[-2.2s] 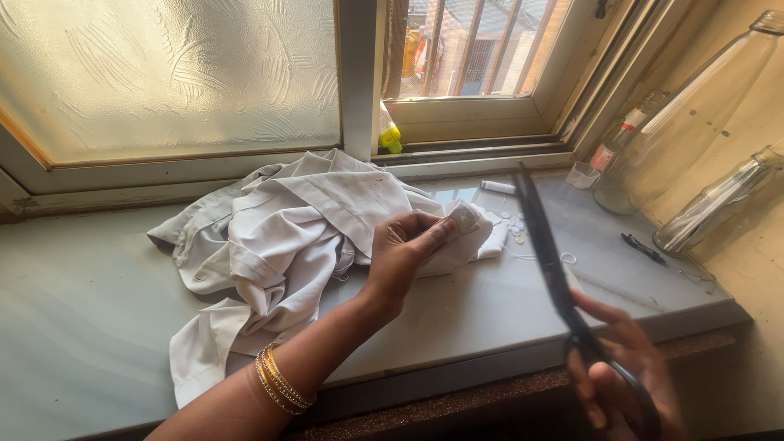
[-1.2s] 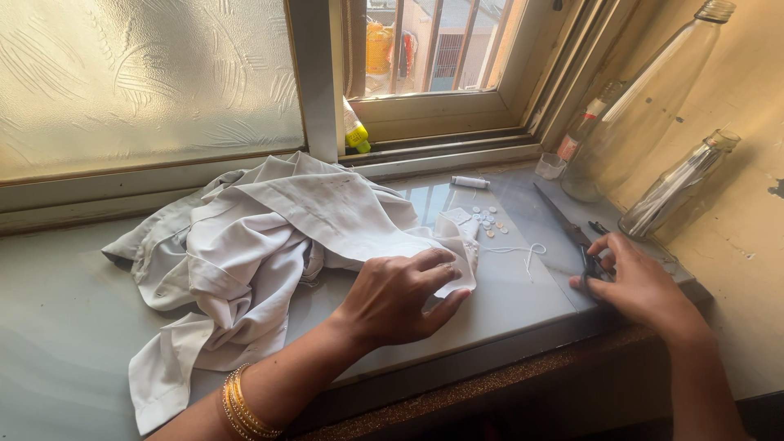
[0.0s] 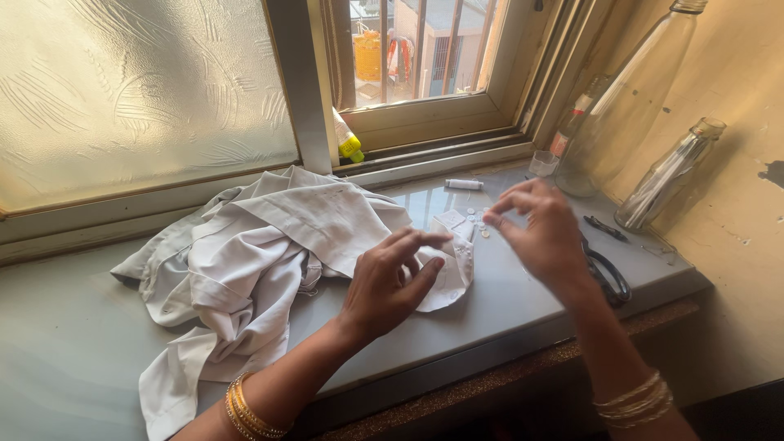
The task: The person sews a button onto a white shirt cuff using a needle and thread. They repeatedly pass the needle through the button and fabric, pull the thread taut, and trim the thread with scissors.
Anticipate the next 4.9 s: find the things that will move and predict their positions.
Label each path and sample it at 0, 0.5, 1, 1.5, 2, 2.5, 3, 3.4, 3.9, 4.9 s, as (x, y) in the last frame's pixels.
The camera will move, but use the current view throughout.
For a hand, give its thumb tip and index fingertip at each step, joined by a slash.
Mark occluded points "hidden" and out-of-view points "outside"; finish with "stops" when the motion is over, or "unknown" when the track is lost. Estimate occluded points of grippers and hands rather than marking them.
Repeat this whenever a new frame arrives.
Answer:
needle with white thread: (488, 220) (493, 180) (479, 112) (423, 212) (438, 235) (462, 244) (483, 256) (472, 268) (471, 278) (449, 261)
left hand: (439, 265)/(449, 242) (490, 213)/(493, 205) (463, 116)/(481, 111) (402, 191)/(421, 191) (426, 216)/(436, 222) (446, 240)/(445, 249) (471, 271)/(465, 272) (467, 260)/(461, 261) (462, 255)/(454, 261) (428, 235)/(424, 240)
right hand: (486, 219)/(493, 217) (513, 154)/(509, 152) (476, 55)/(475, 60) (431, 221)/(427, 210) (436, 252)/(435, 245) (497, 240)/(482, 238) (513, 236)/(500, 229) (476, 276)/(485, 278) (477, 290)/(502, 303) (459, 288)/(451, 217)

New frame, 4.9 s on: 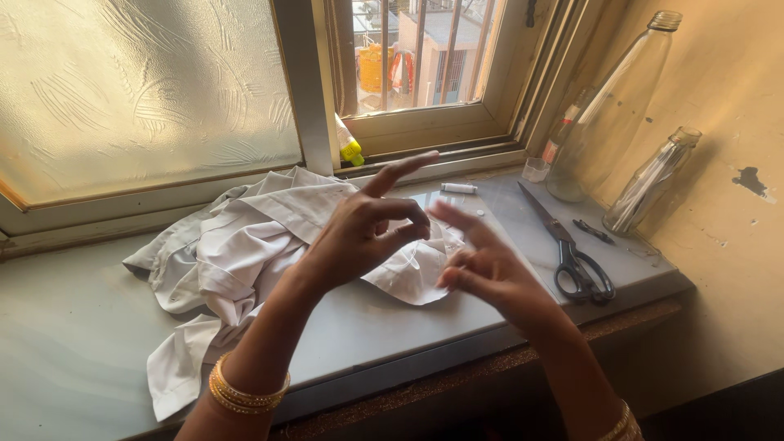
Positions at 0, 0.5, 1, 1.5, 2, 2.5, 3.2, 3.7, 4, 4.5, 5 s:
white shirt: (277, 251) (277, 251) (277, 251) (277, 251) (277, 251) (282, 250) (287, 242) (290, 249) (297, 245) (304, 251) (300, 239)
needle with white thread: (439, 251) (427, 199) (457, 188) (604, 225) (698, 268) (552, 258) (504, 242) (504, 262) (568, 236) (594, 265) (574, 255)
left hand: (421, 229)/(417, 233) (335, 164)/(337, 162) (314, 164)/(312, 165) (358, 184)/(351, 170) (374, 304)/(396, 273) (402, 305)/(407, 288) (410, 208)/(424, 206) (369, 183)/(381, 206) (347, 180)/(374, 183) (381, 214)/(383, 209) (451, 271)/(454, 269)
right hand: (448, 278)/(443, 214) (531, 242)/(523, 240) (606, 223)/(605, 222) (722, 219)/(719, 215) (709, 208)/(734, 191) (438, 251)/(462, 251) (536, 203)/(527, 201) (511, 223)/(505, 220) (613, 210)/(608, 204) (515, 234)/(511, 225) (484, 229)/(493, 227)

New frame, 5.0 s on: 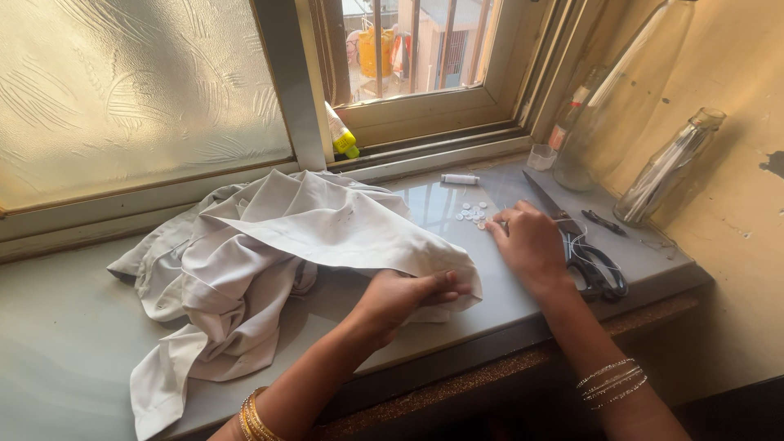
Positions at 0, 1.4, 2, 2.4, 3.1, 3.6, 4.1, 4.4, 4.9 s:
white shirt: (272, 257) (284, 252) (287, 248) (289, 247) (288, 249) (288, 250) (287, 251) (280, 254) (281, 253)
needle with white thread: (583, 251) (551, 243) (548, 245) (550, 248) (550, 248) (556, 247) (549, 249) stops
left hand: (451, 272)/(454, 270) (443, 273)/(442, 262) (441, 276)/(442, 262) (430, 258)/(432, 282) (449, 271)/(452, 262) (438, 265)/(446, 262) (446, 265)/(448, 265) (443, 268)/(439, 269) (443, 268)/(445, 264)
right hand: (486, 224)/(496, 221) (459, 261)/(460, 249) (461, 274)/(466, 263) (466, 266)/(463, 261) (463, 272)/(458, 258) (478, 255)/(475, 247) (459, 273)/(454, 259) (457, 274)/(456, 260) (460, 269)/(462, 258)

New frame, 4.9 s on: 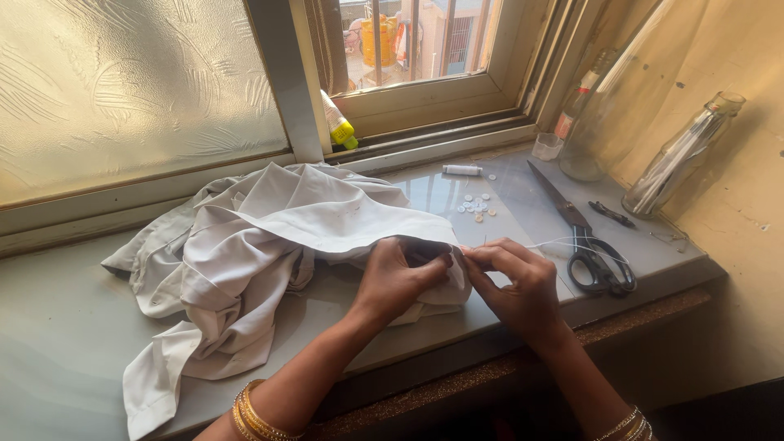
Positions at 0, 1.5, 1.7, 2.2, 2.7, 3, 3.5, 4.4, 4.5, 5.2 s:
needle with white thread: (554, 243) (527, 255) (524, 257) (580, 245) (585, 250) (553, 245) (555, 247) (547, 276) (548, 277) (558, 273)
small white button: hidden hidden hidden (482, 204) (485, 205) (460, 257) (457, 267) (435, 239) stops
left hand: (447, 262)/(449, 257) (448, 279)/(442, 282) (449, 289)/(443, 280) (448, 270)/(445, 278) (442, 260)/(442, 265) (443, 259)/(452, 265) (452, 271)/(452, 271) (433, 242)/(438, 241) (430, 240)/(432, 236) (431, 239)/(433, 243)
right hand: (465, 262)/(467, 251) (538, 215)/(534, 199) (515, 219)/(512, 206) (483, 205)/(487, 200) (490, 211)/(489, 210) (471, 263)/(470, 258) (462, 270)/(460, 257) (444, 251)/(441, 243) (445, 250)/(439, 245) (451, 252)/(448, 246)

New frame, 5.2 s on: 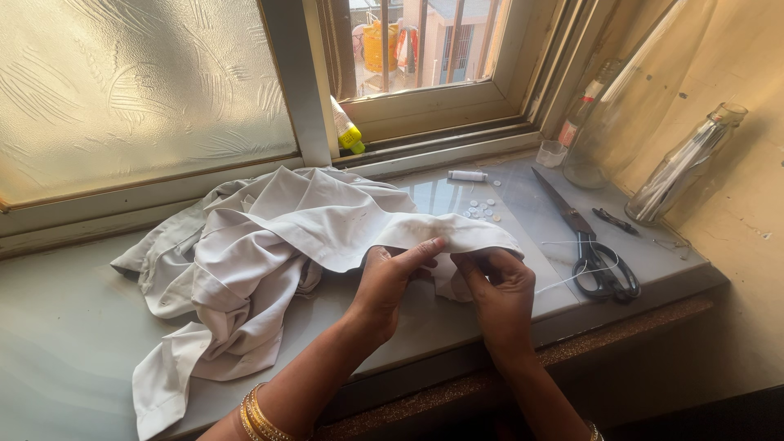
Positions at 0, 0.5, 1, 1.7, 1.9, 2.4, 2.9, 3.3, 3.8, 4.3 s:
needle with white thread: (564, 279) (564, 278) (564, 278) (564, 279) (564, 278) (559, 276) (558, 261) (533, 244) (564, 259) (460, 255)
small white button: (441, 241) (441, 244) (445, 245) (455, 254) (450, 247) (440, 247) (453, 258) (436, 245) (435, 245) (442, 252)
left hand: (438, 245)/(439, 249) (438, 246)/(442, 241) (438, 246)/(446, 243) (448, 256)/(456, 253) (443, 250)/(450, 245) (440, 249)/(444, 257) (450, 260)/(454, 262) (434, 247)/(437, 257) (433, 246)/(435, 261) (440, 252)/(443, 257)
right hand: (457, 258)/(454, 252) (458, 258)/(457, 248) (464, 260)/(461, 252) (468, 258)/(468, 241) (469, 261)/(470, 245) (483, 283)/(482, 271) (472, 265)/(474, 264) (658, 227)/(656, 232) (695, 247)/(692, 241) (468, 255)/(476, 250)

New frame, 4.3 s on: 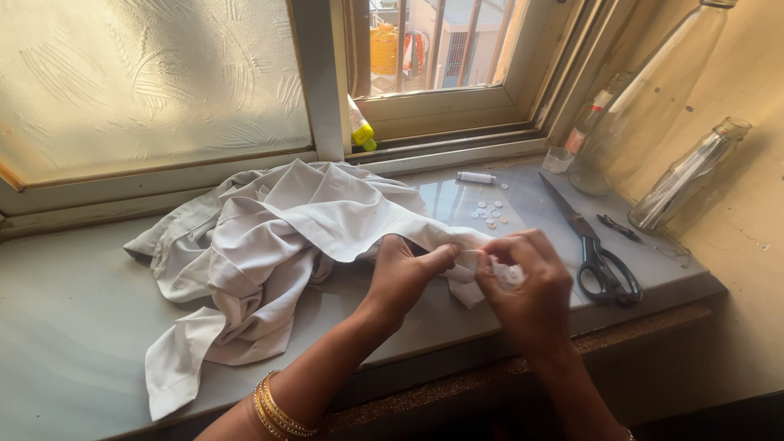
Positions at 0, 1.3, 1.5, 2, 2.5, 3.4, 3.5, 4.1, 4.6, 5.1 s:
needle with white thread: (475, 251) (479, 254) (482, 255) (477, 259) (473, 258) (499, 250) (501, 252) stops
left hand: (455, 248)/(457, 253) (462, 249)/(464, 251) (464, 256)/(467, 247) (461, 253)/(463, 245) (462, 255)/(466, 247) (464, 257)/(462, 241) (465, 257)/(461, 237) (464, 262)/(460, 233) (452, 251)/(450, 222) (459, 260)/(454, 224)
right hand: (483, 252)/(490, 247) (480, 261)/(479, 242) (485, 261)/(482, 242) (477, 264)/(496, 231) (461, 258)/(479, 224) (481, 256)/(466, 249) (481, 252)/(463, 246) (478, 259)/(466, 243) (491, 255)/(480, 243) (477, 259)/(476, 238)

